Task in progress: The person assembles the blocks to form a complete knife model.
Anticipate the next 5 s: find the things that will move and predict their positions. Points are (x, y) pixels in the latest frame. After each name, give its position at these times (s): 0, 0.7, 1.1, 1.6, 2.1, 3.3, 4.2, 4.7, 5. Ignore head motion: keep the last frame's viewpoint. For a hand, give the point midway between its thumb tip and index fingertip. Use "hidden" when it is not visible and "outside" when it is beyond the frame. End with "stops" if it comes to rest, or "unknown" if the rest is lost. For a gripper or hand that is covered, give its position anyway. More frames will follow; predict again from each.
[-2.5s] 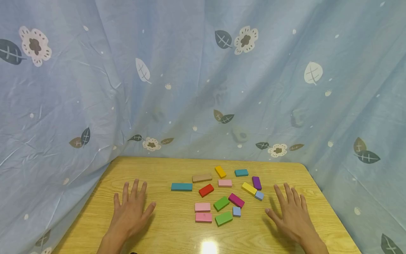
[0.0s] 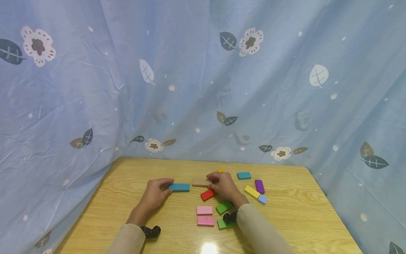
long natural wood block: (202, 183) (204, 194) stops
light pink block: (227, 186) (227, 186) (227, 186) (227, 186) (227, 186) (227, 186) (226, 186) (221, 194) (219, 195)
red block: (208, 195) (207, 203) (204, 204) stops
right hand: (208, 183) (211, 194) (209, 194) (208, 195) (207, 194) (231, 184) (232, 187) (225, 195) (224, 195)

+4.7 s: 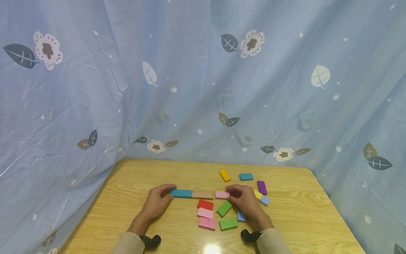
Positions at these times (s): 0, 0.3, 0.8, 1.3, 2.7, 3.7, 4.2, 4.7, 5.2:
yellow block: hidden hidden hidden hidden (255, 193) (243, 190) (237, 193) (236, 196) (235, 196)
right hand: (227, 195) (226, 196) (225, 196) (227, 195) (261, 196) (249, 190) (242, 195) (240, 198) (240, 198)

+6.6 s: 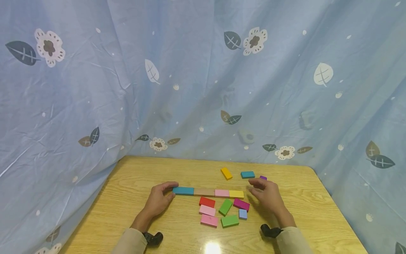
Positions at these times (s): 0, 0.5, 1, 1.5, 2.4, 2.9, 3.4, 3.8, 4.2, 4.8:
purple block: (263, 179) (262, 181) (263, 182) (265, 183) (251, 192) stops
right hand: (251, 187) (266, 181) (267, 183) (271, 183) (257, 192) (258, 195) (256, 196) (256, 196) (256, 195) (234, 202)

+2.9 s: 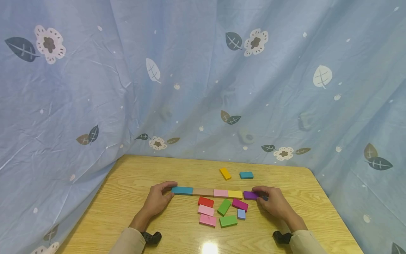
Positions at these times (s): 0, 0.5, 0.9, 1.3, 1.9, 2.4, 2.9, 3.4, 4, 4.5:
right hand: (256, 196) (255, 196) (254, 196) (254, 195) (232, 202) (228, 213) (232, 212) (233, 211) (235, 212) (234, 206)

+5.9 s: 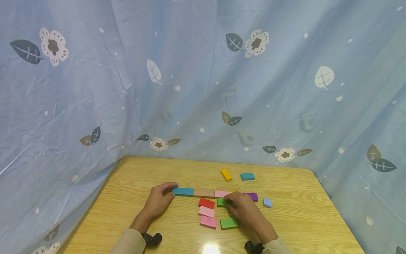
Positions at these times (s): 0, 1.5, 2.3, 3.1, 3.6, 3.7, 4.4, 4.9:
red block: (207, 203) (204, 205) (203, 211) (205, 210) (208, 199) stops
light pink block: (207, 212) (205, 213) (203, 221) stops
bright pink block: (209, 222) (207, 224) (205, 232) stops
right hand: (227, 205) (207, 209) (206, 210) (210, 210) (212, 200) stops

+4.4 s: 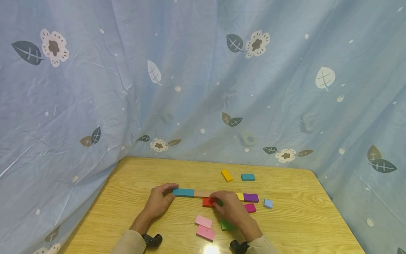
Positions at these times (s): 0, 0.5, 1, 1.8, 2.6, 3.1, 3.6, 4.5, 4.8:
green block: (230, 225) (230, 225) (230, 225) (230, 225) (227, 223) (216, 209) (211, 210) stops
right hand: (212, 203) (211, 203) (218, 204) (234, 225) (233, 222) (224, 209) (216, 211) stops

